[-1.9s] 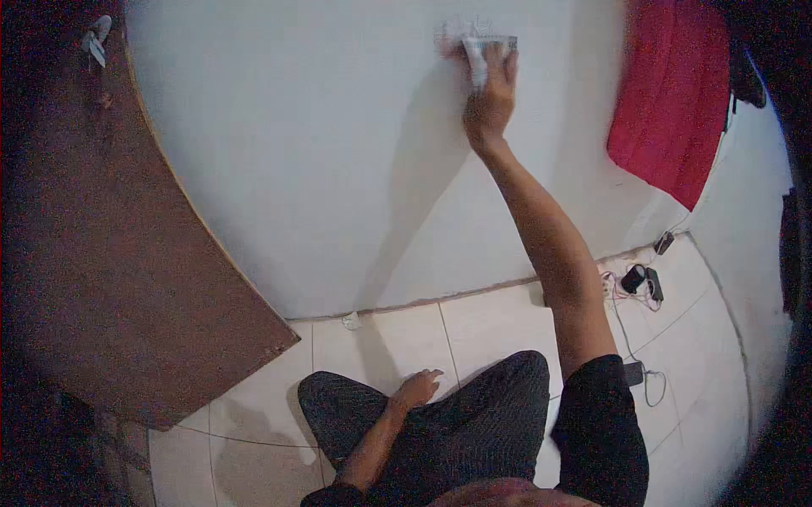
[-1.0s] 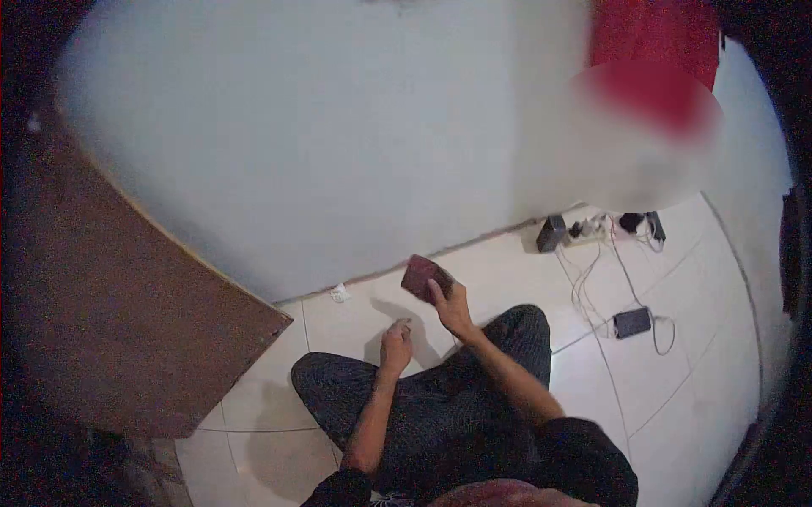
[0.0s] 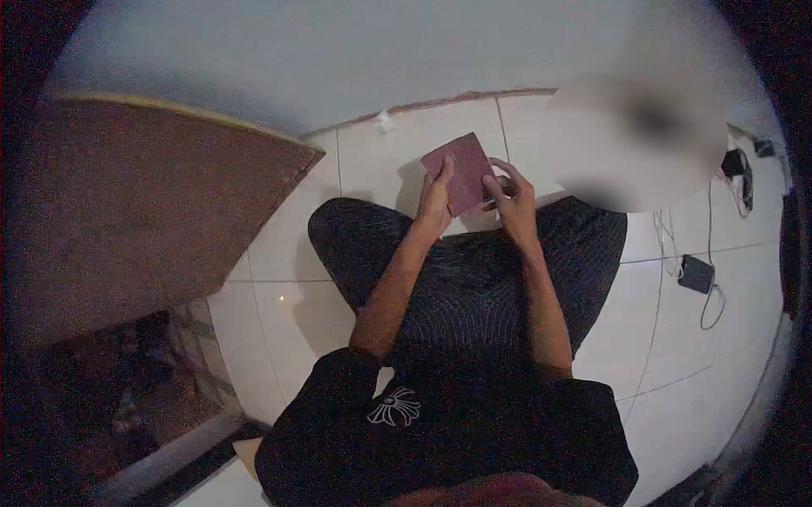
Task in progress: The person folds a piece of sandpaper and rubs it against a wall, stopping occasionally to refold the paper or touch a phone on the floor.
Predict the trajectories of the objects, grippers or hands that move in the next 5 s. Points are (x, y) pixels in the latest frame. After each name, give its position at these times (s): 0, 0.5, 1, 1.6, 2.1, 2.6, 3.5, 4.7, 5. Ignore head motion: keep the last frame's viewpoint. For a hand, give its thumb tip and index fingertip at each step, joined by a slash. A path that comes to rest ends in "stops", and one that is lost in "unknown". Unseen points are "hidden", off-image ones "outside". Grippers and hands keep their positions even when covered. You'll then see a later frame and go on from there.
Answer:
folded maroon sandpaper: (459, 174) (459, 177) (447, 188) (455, 195) (449, 196) (451, 198) (453, 189) (473, 167) (473, 172)
left hand: (448, 153)/(460, 152) (442, 158)/(456, 156) (444, 164)/(454, 162) (475, 179)/(465, 172) (470, 180)/(458, 174) (476, 181)/(458, 173) (456, 172)/(452, 166) (462, 172)/(450, 153) (497, 223)/(456, 151)
right hand: (481, 177)/(486, 159) (489, 179)/(490, 158) (479, 204)/(477, 176) (675, 300)/(693, 299) (677, 302)/(695, 289) (677, 300)/(699, 294) (479, 194)/(504, 172) (490, 183)/(488, 181) (496, 181)/(483, 174)

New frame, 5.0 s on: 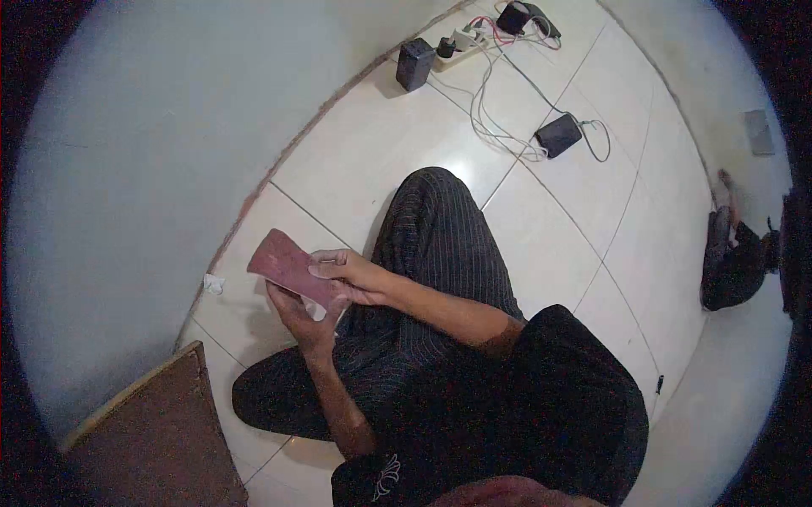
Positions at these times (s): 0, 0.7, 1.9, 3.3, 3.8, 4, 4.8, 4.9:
folded maroon sandpaper: (293, 270) (292, 288) hidden hidden hidden hidden hidden hidden
left hand: (345, 292)/(269, 265) (349, 293)/(255, 271) (246, 239)/(257, 218) (269, 246)/(276, 231) (276, 240)/(283, 227) (276, 244)/(284, 231) (285, 241)/(289, 227) (287, 241)/(289, 227)
right hand: (315, 259)/(303, 260) (320, 302)/(306, 291) unknown

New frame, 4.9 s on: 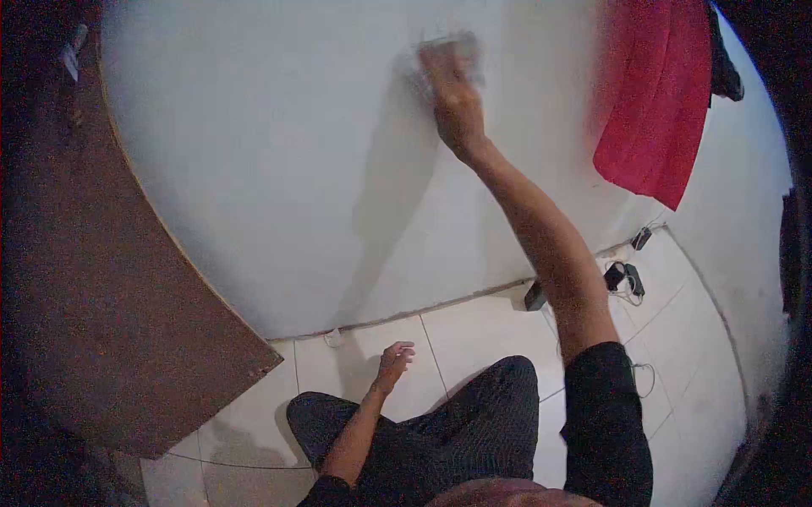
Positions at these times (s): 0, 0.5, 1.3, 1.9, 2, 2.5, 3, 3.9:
folded maroon sandpaper: (447, 67) (462, 54) (438, 104) (424, 336) (435, 362) (435, 363) (435, 363) (494, 281)
left hand: (410, 346)/(413, 342) (410, 348)/(413, 344) (414, 353)/(416, 347) (282, 409)/(245, 373) (230, 499)/(150, 477) unknown
right hand: (435, 74)/(428, 49) (448, 61)/(456, 33) (430, 130)/(418, 104) (434, 342)/(422, 327) (433, 359)/(429, 348) (435, 358)/(431, 351) (431, 351)/(429, 344) (493, 280)/(492, 261)

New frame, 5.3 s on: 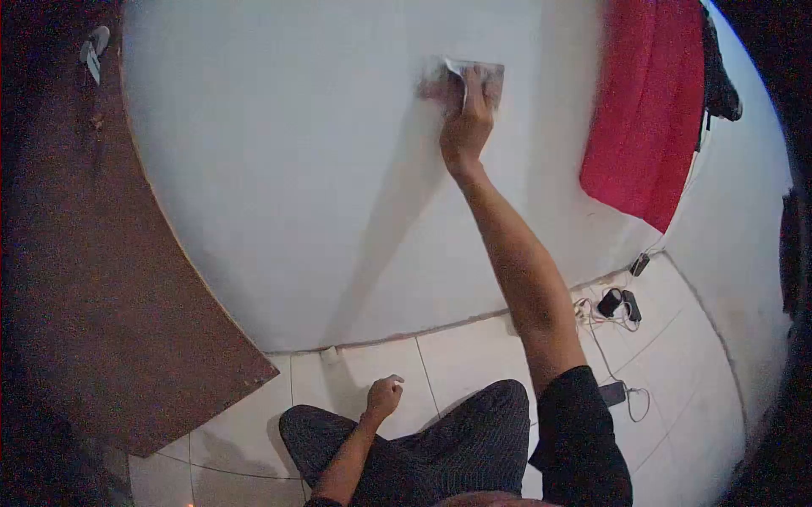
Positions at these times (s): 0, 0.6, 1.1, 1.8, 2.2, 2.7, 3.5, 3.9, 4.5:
folded maroon sandpaper: (475, 86) (413, 94) (451, 93) (472, 91) (397, 122) (402, 103) (391, 139) (457, 97) (402, 110)
right hand: (431, 99)/(428, 75) (429, 101)/(428, 80) (450, 105)/(444, 79) (436, 103)/(432, 75) (415, 116)/(406, 98) (415, 104)/(407, 86) (402, 141)/(384, 127) (436, 109)/(437, 86) (407, 121)/(396, 107)

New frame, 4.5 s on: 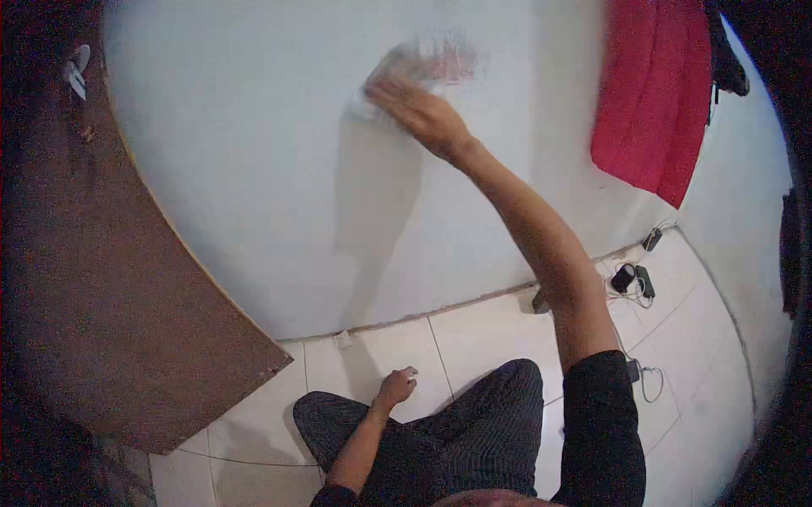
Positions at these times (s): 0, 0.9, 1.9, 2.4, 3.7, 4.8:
folded maroon sandpaper: (393, 84) (424, 372) (416, 366) (414, 364) (444, 317) (467, 101)
left hand: (414, 378)/(415, 369) (413, 351)/(421, 351) (412, 352)/(410, 359) (410, 351)/(411, 356) (420, 349)/(417, 337) (411, 355)/(413, 349)
right hand: (400, 95)/(387, 82) (428, 356)/(437, 344) (542, 447)/(527, 447) (539, 445)/(530, 445) (443, 318)/(441, 309) (445, 122)/(433, 94)

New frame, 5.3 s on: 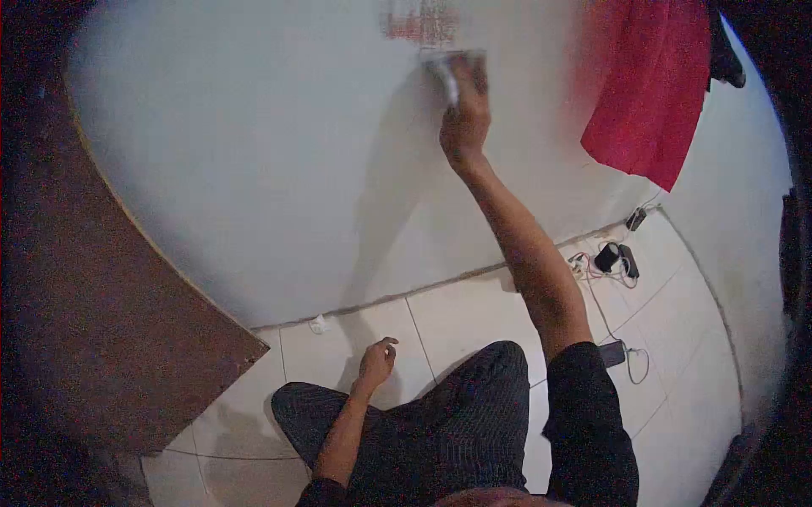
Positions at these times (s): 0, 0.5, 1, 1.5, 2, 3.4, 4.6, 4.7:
folded maroon sandpaper: (457, 76) (442, 86) (408, 94) (420, 94) (386, 180) (401, 306) (415, 128) (414, 140)
left hand: (393, 349)/(396, 341) (395, 348)/(399, 341) (396, 350)/(400, 343) (397, 352)/(400, 345) (394, 350)/(397, 343) (395, 322)/(408, 292) (406, 140)/(432, 121) (409, 159)/(433, 141)
right hand: (432, 97)/(421, 69) (412, 126)/(392, 108) (418, 88)/(414, 62) (439, 97)/(421, 71) (393, 178)/(371, 159) (429, 313)/(421, 310) (437, 314)/(432, 307) (438, 314)/(433, 307)

